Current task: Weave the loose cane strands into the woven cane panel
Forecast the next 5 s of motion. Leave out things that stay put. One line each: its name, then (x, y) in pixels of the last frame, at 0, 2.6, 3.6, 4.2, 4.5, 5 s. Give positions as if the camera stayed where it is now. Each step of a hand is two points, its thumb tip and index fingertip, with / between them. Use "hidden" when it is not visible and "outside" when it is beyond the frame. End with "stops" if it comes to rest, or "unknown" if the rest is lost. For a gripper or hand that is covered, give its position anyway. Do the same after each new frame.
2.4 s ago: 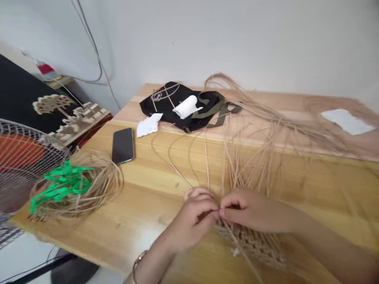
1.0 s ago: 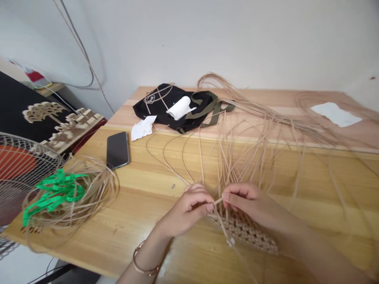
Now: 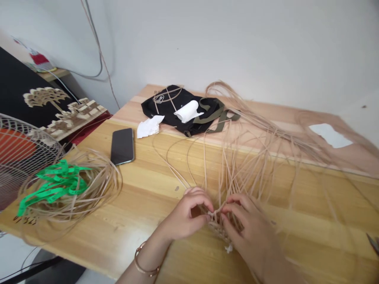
woven cane panel with long strands: (231, 229) (252, 259) (257, 249) (248, 247) (252, 247) (254, 247)
left hand: (210, 216)/(214, 217) (227, 240)/(238, 248) (220, 222)/(225, 229) (218, 235)/(226, 234) (234, 246)/(227, 240) (230, 237)/(224, 234)

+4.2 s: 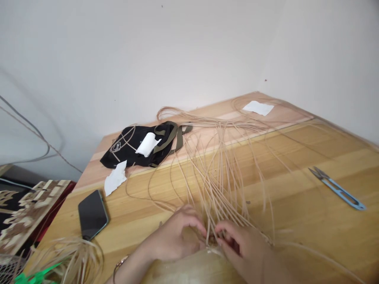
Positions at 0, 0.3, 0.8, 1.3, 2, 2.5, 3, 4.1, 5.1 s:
woven cane panel with long strands: (232, 241) (234, 239) (233, 238) (232, 238) (230, 238) (232, 249) (227, 250) (230, 249) (229, 254)
left hand: (204, 248)/(209, 242) (216, 250)/(212, 247) (212, 244)/(209, 243) (210, 241)/(213, 237) (210, 243)/(210, 245) (216, 265)/(206, 248) (201, 262)/(196, 249) (205, 257)/(210, 261) (201, 250)/(202, 241)
right hand: (221, 242)/(212, 241) (218, 238)/(207, 239) (215, 231)/(210, 244) (220, 241)/(203, 237) (227, 235)/(207, 229) (204, 234)/(214, 243) (201, 235)/(211, 241) (201, 239)/(210, 245) (200, 244)/(209, 251)

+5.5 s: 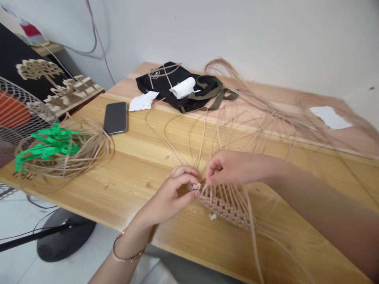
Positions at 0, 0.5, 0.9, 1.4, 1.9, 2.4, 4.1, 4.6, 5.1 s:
woven cane panel with long strands: (224, 208) (224, 207) (222, 207) (222, 208) (220, 207) (219, 208) (216, 206) (227, 213) (225, 216)
left hand: (199, 192)/(202, 188) (199, 192)/(202, 190) (198, 194)/(198, 195) (199, 195)/(198, 198) (199, 196)/(199, 197) (199, 198)/(196, 201) (191, 197)/(198, 193) (200, 194)/(210, 195) (196, 197)/(209, 188)
right hand: (211, 185)/(212, 190) (204, 176)/(203, 186) (197, 178)/(192, 178) (195, 183)/(197, 184) (194, 185)/(191, 182) (194, 187)/(199, 191) (221, 221)/(202, 217) unknown

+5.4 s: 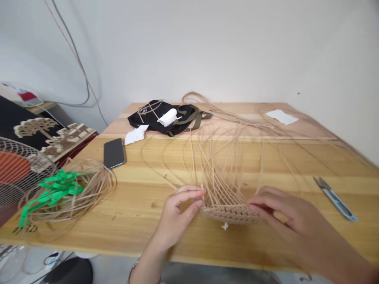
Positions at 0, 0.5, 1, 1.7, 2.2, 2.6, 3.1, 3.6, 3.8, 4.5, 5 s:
left hand: (202, 201)/(207, 194) (203, 200)/(209, 198) (203, 204)/(207, 207) (192, 206)/(199, 200) (193, 190)/(198, 189) (181, 183)/(187, 177) (199, 183)/(205, 181) (204, 186)/(203, 187) (207, 188)/(204, 191) (196, 209)/(201, 206) (196, 210)/(204, 207)
right hand: (252, 203)/(245, 212) (227, 169)/(222, 175) (220, 172)/(214, 181) (218, 166)/(210, 172) (185, 167)/(166, 160) (220, 185)/(208, 187) (211, 213)/(203, 212) (209, 209)/(202, 209) (210, 209)/(203, 210) (212, 205)/(202, 197) (210, 204)/(202, 207)

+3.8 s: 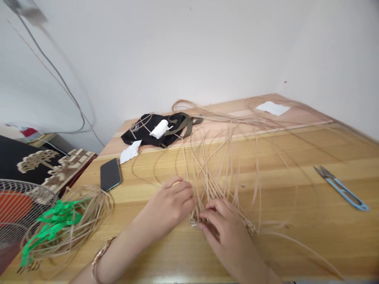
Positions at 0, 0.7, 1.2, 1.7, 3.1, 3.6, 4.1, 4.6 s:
left hand: (196, 201)/(196, 203) (190, 223)/(197, 220) (191, 225)/(199, 220) (198, 222)/(204, 220) (198, 221)/(204, 218) (199, 221)/(199, 218) (197, 227)/(200, 217) (196, 222)/(204, 216)
right hand: (207, 221)/(200, 223) (207, 216)/(197, 209) (206, 215)/(198, 220) (204, 211)/(206, 220) (201, 205)/(203, 212) (201, 203)/(202, 212) (202, 202)/(201, 210) (205, 202)/(206, 211)

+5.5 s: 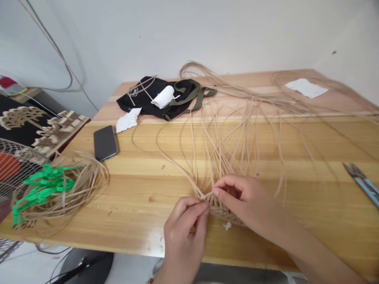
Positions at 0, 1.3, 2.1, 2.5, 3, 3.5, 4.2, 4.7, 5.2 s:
woven cane panel with long strands: (234, 216) (230, 210) (232, 214) (231, 213) (231, 213) (237, 210) (254, 201) stops
left hand: (203, 208)/(212, 206) (201, 206)/(210, 186) (209, 208)/(206, 197) (203, 202)/(202, 193) (198, 201)/(206, 207) (209, 211)/(212, 208) (228, 213)/(226, 206) (230, 211)/(227, 203) (227, 211)/(227, 198)
right hand: (216, 190)/(215, 201) (222, 201)/(213, 213) (214, 194)/(211, 200) (213, 190)/(211, 197) (214, 193)/(211, 199) (213, 193)/(210, 200) (232, 192)/(231, 200) (236, 193)/(224, 192) (248, 204)/(232, 193)

